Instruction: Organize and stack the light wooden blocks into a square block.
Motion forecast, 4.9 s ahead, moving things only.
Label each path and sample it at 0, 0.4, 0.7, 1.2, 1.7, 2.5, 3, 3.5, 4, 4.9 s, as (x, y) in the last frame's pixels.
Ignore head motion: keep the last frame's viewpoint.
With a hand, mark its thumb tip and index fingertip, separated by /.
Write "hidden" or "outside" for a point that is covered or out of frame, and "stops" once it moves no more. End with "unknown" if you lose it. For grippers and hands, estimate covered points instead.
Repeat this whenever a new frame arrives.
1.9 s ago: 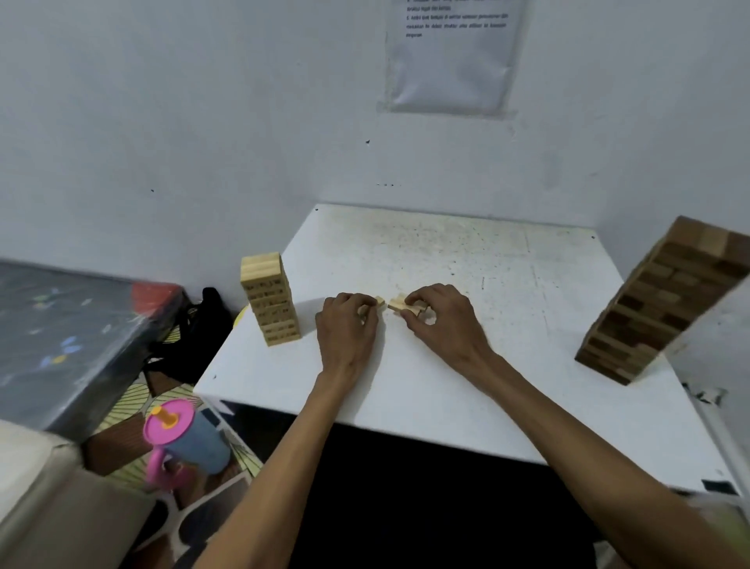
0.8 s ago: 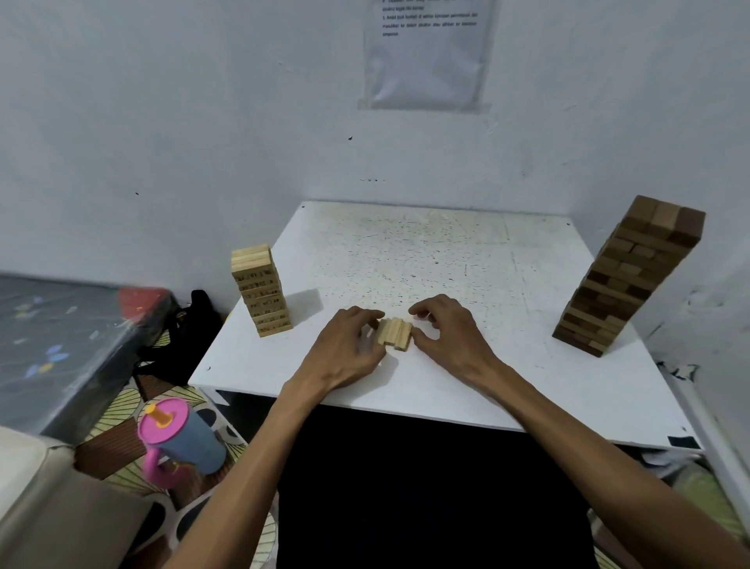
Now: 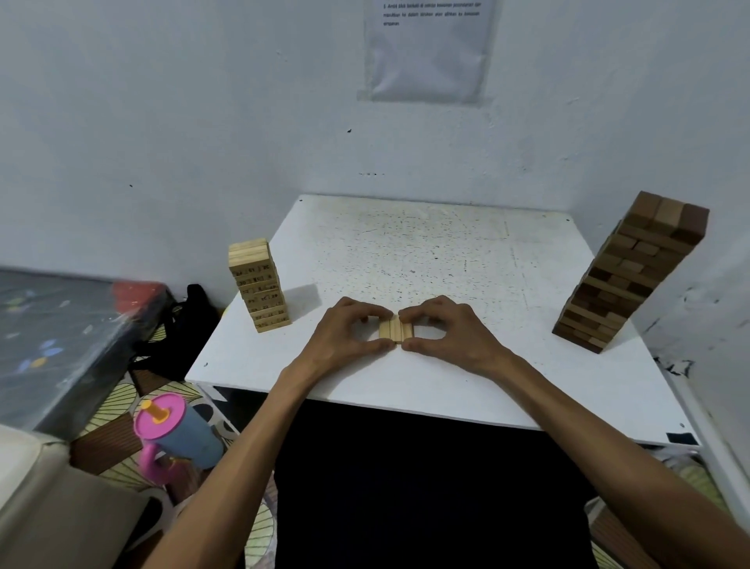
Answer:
light wooden block: (386, 330) (385, 331) (385, 330) (386, 332) (378, 295) (266, 241) (233, 243) stops
pair of light wooden blocks: (402, 331) (401, 331) (401, 330) (402, 332) (395, 295) (285, 238) (251, 238) stops
left hand: (392, 344)/(392, 314) (395, 343)/(392, 324) (396, 343)/(390, 321) (397, 344)/(394, 326) (386, 305)/(384, 287) (274, 243)/(273, 230) (242, 251)/(240, 235) (245, 254)/(242, 241) (246, 256)/(243, 242) (245, 257)/(241, 236)
right hand: (405, 346)/(401, 318) (403, 344)/(400, 319) (403, 341)/(400, 320) (402, 343)/(401, 323) (396, 304)/(394, 283) (283, 242)/(281, 227) (253, 249)/(251, 234) (251, 253)/(250, 239) stops

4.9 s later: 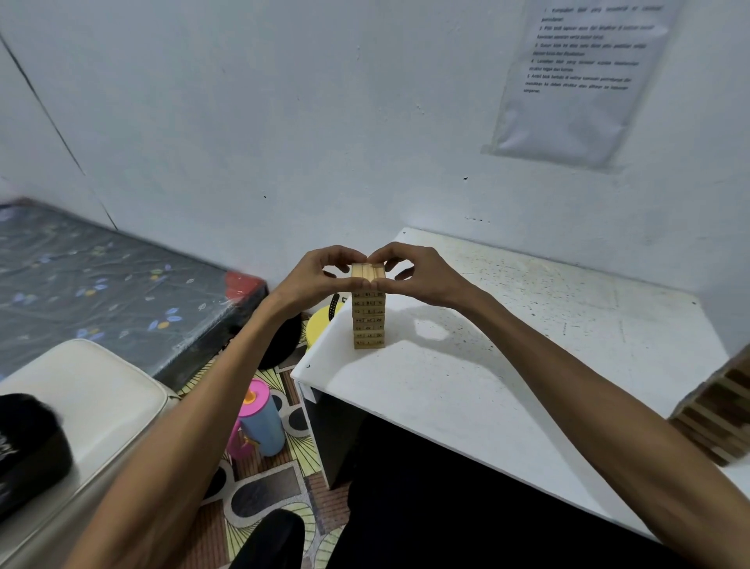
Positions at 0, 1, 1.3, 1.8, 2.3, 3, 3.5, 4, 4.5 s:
light wooden block tower: (368, 312) (370, 307) (370, 307) (369, 306) (369, 306) (400, 297) (461, 279) (485, 262) (487, 259)
light wooden block: (357, 271) (358, 274) (358, 274) (358, 274) (358, 274) (393, 266) (458, 250) (485, 234) (486, 232)
pair of light wooden blocks: (374, 271) (375, 273) (375, 274) (375, 274) (375, 274) (409, 267) (474, 253) (500, 237) (501, 234)
left hand: (367, 283)/(364, 263) (359, 350)/(340, 299) (359, 346)/(340, 301) (361, 345)/(343, 303) (359, 346)/(344, 304) (390, 334)/(373, 288) (446, 313)/(435, 265) (469, 292)/(459, 250) (473, 287)/(463, 253)
right hand: (374, 282)/(373, 265) (383, 348)/(389, 300) (382, 347)/(389, 302) (379, 346)/(385, 301) (379, 349)/(386, 299) (405, 337)/(423, 291) (457, 316)/(484, 280) (480, 297)/(507, 266) (482, 294)/(508, 264)

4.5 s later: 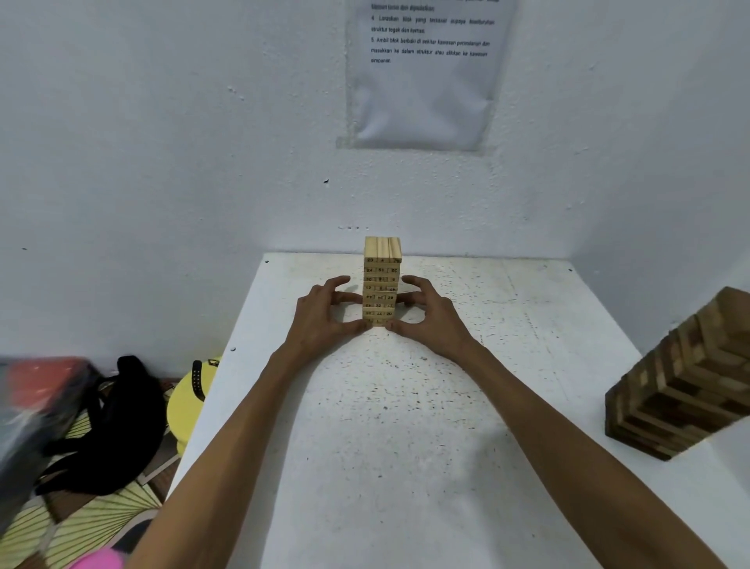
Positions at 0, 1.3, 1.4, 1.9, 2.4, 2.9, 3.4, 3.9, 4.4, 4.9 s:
left hand: (373, 322)/(350, 279) (354, 254)/(386, 265) (356, 254)/(389, 264) (340, 251)/(358, 255) (352, 228)/(372, 235) (337, 230)/(357, 231) (347, 216)/(365, 221) (338, 219)/(362, 223) (346, 251)/(392, 263) (343, 257)/(387, 264)
right hand: (386, 328)/(404, 280) (409, 261)/(367, 264) (409, 260)/(366, 264) (420, 252)/(397, 252) (411, 239)/(376, 242) (422, 234)/(400, 232) (410, 217)/(391, 219) (425, 224)/(402, 225) (414, 263)/(371, 262) (418, 264)/(375, 263)

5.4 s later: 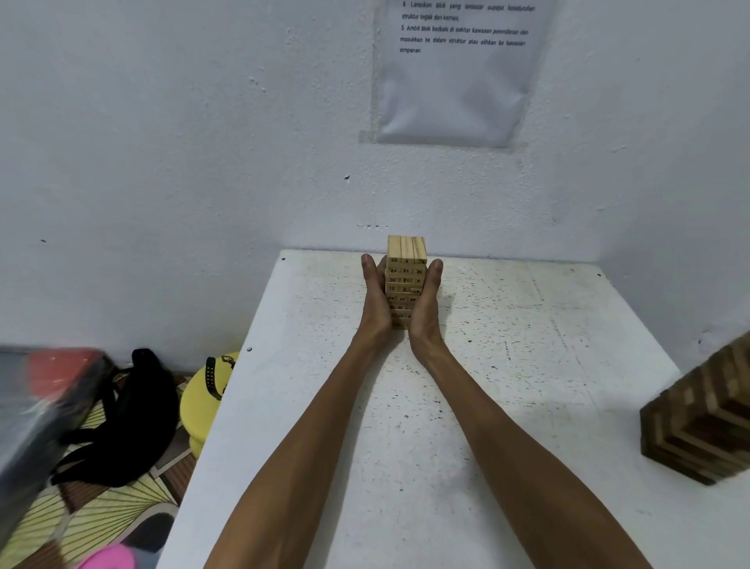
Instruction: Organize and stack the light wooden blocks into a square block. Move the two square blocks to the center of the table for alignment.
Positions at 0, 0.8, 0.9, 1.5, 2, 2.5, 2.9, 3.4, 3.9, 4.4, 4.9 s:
left hand: (368, 257)/(408, 260) (369, 239)/(417, 255) (369, 239)/(417, 253) (363, 245)/(397, 249) (382, 270)/(374, 261) (386, 284)/(376, 263) (385, 293)/(374, 273) (410, 390)/(402, 352) (579, 483)/(561, 416) (686, 512)/(650, 436) (680, 490)/(630, 374)
right hand: (436, 262)/(395, 262) (439, 250)/(391, 252) (438, 250)/(389, 250) (443, 259)/(425, 252) (414, 296)/(434, 261) (413, 296)/(434, 263) (424, 300)/(436, 272) (454, 385)/(469, 344) (606, 520)/(617, 461) (747, 564)/outside (705, 498)/outside

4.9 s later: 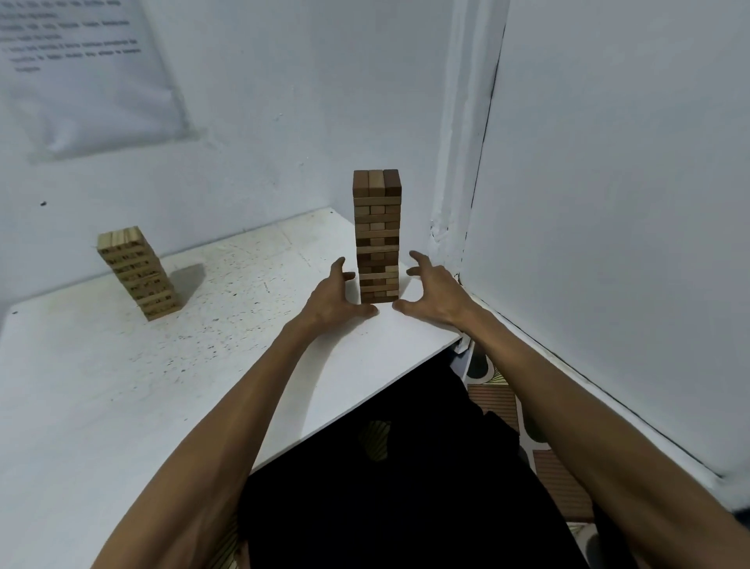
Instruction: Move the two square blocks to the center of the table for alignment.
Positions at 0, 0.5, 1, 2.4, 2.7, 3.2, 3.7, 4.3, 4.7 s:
dark wooden block tower: (377, 237) (377, 235) (377, 236) (251, 228) (240, 224) stops
left hand: (379, 310)/(338, 260) (376, 302)/(341, 252) (372, 300)/(339, 249) (267, 287)/(218, 247) (258, 280)/(209, 244) (215, 244)/(202, 247) (195, 236)/(203, 248) (206, 227)/(218, 239) (205, 228)/(214, 241)
right hand: (392, 307)/(413, 255) (391, 301)/(403, 249) (389, 299)/(398, 250) (278, 286)/(275, 238) (268, 279)/(264, 234) (278, 229)/(280, 227) (276, 206)/(270, 221) (273, 207)/(271, 219) (277, 215)/(266, 221)

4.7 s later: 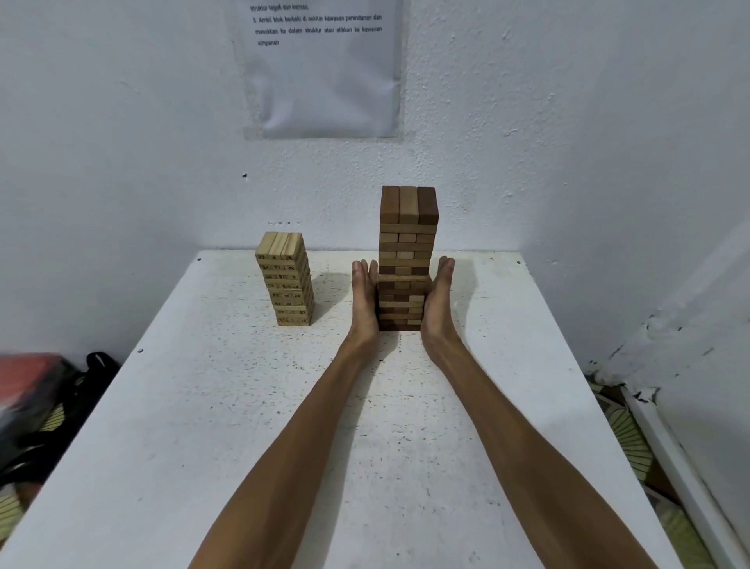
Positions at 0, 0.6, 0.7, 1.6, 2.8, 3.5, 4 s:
left hand: (364, 258)/(371, 259) (362, 238)/(396, 248) (361, 244)/(403, 250) (352, 174)/(375, 183) (360, 155)/(382, 170) (360, 185)/(390, 211) (353, 207)/(408, 222)
right hand: (452, 264)/(435, 258) (445, 245)/(400, 245) (443, 246)/(398, 247) (461, 176)/(425, 179) (457, 150)/(421, 165) (461, 201)/(402, 214) (451, 216)/(397, 221)

